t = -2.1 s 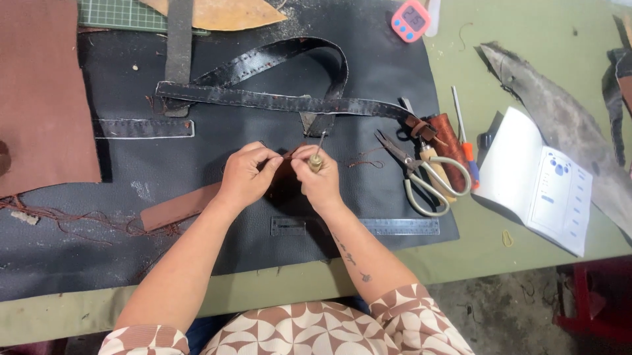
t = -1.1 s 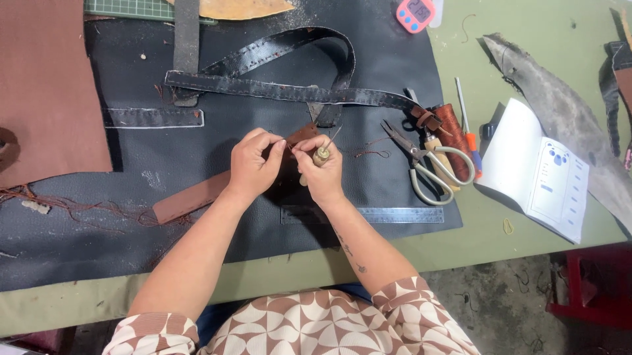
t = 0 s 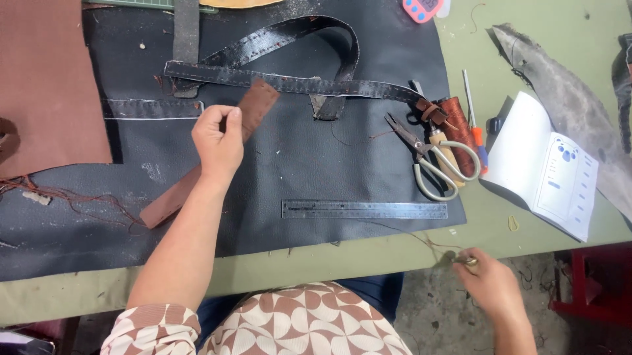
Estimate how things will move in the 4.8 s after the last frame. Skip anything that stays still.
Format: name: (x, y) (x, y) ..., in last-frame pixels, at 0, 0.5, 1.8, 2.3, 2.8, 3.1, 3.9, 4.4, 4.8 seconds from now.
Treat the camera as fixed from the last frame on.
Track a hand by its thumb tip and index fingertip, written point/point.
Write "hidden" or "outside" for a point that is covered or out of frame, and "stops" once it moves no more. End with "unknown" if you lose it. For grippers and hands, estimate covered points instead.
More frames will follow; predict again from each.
brown leather strap: (199, 172) (212, 178) (269, 111) (270, 115) (266, 114) (264, 113) (268, 115) stops
wooden-handled stitching awl: (470, 262) (347, 144) (292, 155) (279, 150) (269, 151) stops
left hand: (235, 113)/(240, 120) (272, 142)/(278, 138) (274, 133)/(277, 118) (253, 121)/(251, 99) (243, 116)/(245, 112) (245, 117)/(248, 112) stops
right hand: (455, 262)/(459, 257) (319, 148)/(337, 121) (273, 151)/(272, 145) (272, 160)/(272, 139) (271, 158)/(263, 133) stops

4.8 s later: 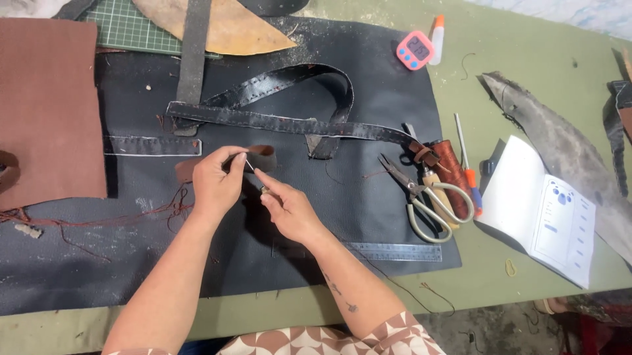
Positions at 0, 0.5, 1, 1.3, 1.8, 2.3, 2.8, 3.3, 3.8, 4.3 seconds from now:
brown leather strap: (266, 156) (268, 154) (268, 157) (269, 157) (268, 158) (269, 159) (270, 159) (275, 141) (267, 142) (266, 140)
wooden-handled stitching awl: (264, 189) (263, 187) (260, 193) (260, 194) (260, 195) (260, 196) (263, 195) (274, 178) (267, 182) (266, 185)
left hand: (241, 153)/(247, 150) (245, 158)/(247, 154) (247, 160)/(247, 161) (245, 161)/(248, 166) (246, 165)/(248, 170) (247, 167)/(250, 171) (252, 167)/(253, 171) (236, 152)/(232, 137) (248, 157)/(244, 144) (243, 156)/(241, 151)
right hand: (267, 194)/(258, 170) (265, 196)/(257, 171) (264, 201)/(255, 178) (261, 199)/(253, 177) (261, 199)/(253, 178) (261, 200)/(255, 180) (261, 198)/(255, 178) (272, 184)/(269, 161) (265, 194)/(264, 165) (264, 196)/(269, 177)

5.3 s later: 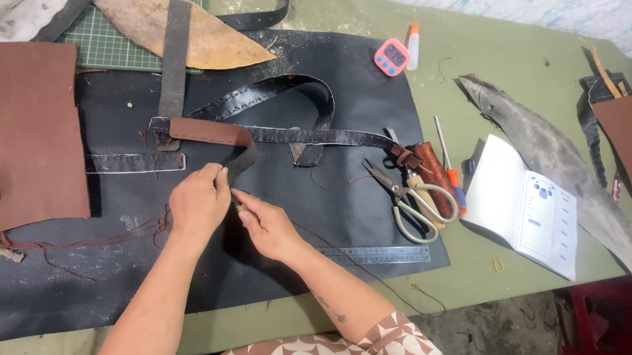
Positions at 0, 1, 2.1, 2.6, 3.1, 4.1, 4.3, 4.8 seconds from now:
brown leather strap: (245, 158) (249, 164) (254, 164) (255, 159) (243, 152) (268, 174) stops
wooden-handled stitching awl: (239, 205) (244, 205) (249, 195) (250, 194) (251, 189) (263, 195) stops
left hand: (223, 171)/(221, 173) (232, 176)/(232, 181) (245, 173)/(239, 168) (242, 173)/(240, 168) (237, 176)/(227, 156) (241, 180)/(244, 181) (245, 177)/(248, 173) (244, 177)/(247, 173)
right hand: (243, 211)/(234, 191) (248, 209)/(238, 192) (247, 200)/(242, 182) (248, 203)/(245, 181) (254, 192)/(246, 177) (257, 192)/(252, 182) (258, 190)/(253, 181) (261, 193)/(256, 177)

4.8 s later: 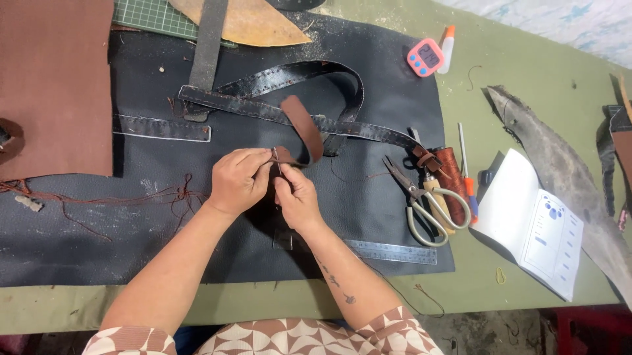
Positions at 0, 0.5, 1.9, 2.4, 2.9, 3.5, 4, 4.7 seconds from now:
brown leather strap: (289, 161) (287, 161) (280, 166) (276, 164) (277, 164) (280, 160) (283, 162) (288, 166)
left hand: (267, 158)/(270, 155) (264, 155)/(266, 154) (264, 165)/(270, 144) (249, 150)/(256, 141) (253, 153)/(262, 144) (269, 159)/(265, 143) (267, 162)/(275, 146) (259, 157)/(270, 163)
right hand: (279, 176)/(276, 160) (273, 178)/(272, 155) (274, 183)/(270, 167) (273, 183)/(269, 167) (274, 183)/(268, 168) (276, 180)/(273, 163) (275, 182)/(272, 165) (268, 189)/(270, 169)

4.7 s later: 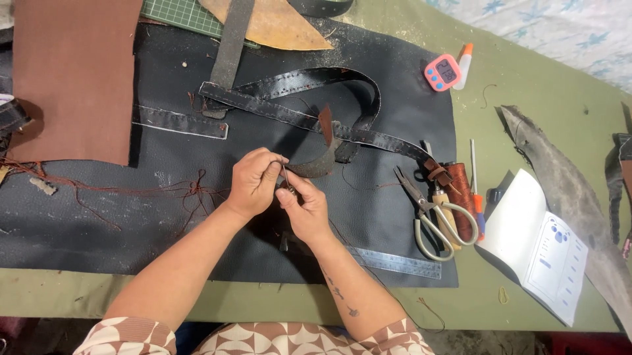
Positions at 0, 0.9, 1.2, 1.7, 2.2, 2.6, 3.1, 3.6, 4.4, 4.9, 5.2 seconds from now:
brown leather strap: (303, 170) (301, 165) (281, 146) (301, 161) (298, 161) (286, 152) (287, 154) (291, 157) (304, 161) (305, 155) (306, 163)
wooden-handled stitching awl: (289, 188) (290, 186) (283, 199) (294, 185) (304, 188) (287, 188) (286, 189) (287, 188) (291, 186) (297, 185) (297, 188)
left hand: (276, 158)/(286, 165) (270, 149)/(276, 153) (251, 137)/(259, 139) (275, 156)/(274, 151) (278, 176)/(276, 163) (265, 154)/(270, 146) (266, 158)/(273, 147) (274, 161)/(274, 160) (279, 158)/(281, 149) (288, 179)/(291, 161) (290, 178)/(292, 161)
right hand: (281, 190)/(284, 171) (283, 187)/(282, 165) (280, 197)/(274, 177) (292, 183)/(289, 167) (304, 178)/(299, 160) (287, 188)/(284, 167) (286, 188)/(282, 171) (284, 191)/(280, 173) (291, 183)/(288, 166) stops

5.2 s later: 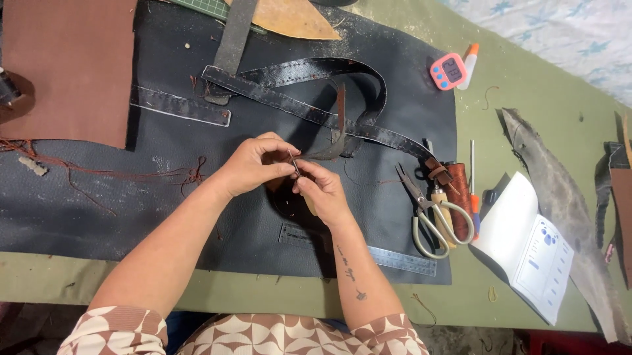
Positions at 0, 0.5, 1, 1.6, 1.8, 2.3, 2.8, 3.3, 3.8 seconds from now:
brown leather strap: (311, 156) (306, 162) (300, 156) (295, 153) (293, 151) (286, 157) (288, 163) (290, 164) (300, 150)
wooden-handled stitching awl: (300, 180) (298, 177) (296, 178) (297, 176) (298, 178) (294, 177) (279, 184) (283, 185) (299, 177)
brown stitching thread: (418, 298) (418, 298) (281, 154) (278, 145) (276, 143) (273, 144) (266, 158) (270, 157) (289, 147)
left hand: (294, 171)/(297, 154) (281, 155)/(296, 147) (283, 152)/(282, 148) (272, 133)/(270, 136) (270, 132)/(268, 137) (265, 129)/(265, 133) (259, 138)/(259, 138) (259, 132)/(259, 131) (292, 151)/(285, 144)
right hand: (297, 180)/(295, 162) (293, 182)/(293, 164) (292, 180)/(292, 164) (294, 177)/(294, 160) (296, 177)/(294, 159) (294, 178)/(291, 161) (281, 186)/(272, 168) (280, 187)/(276, 162) (291, 178)/(301, 155)

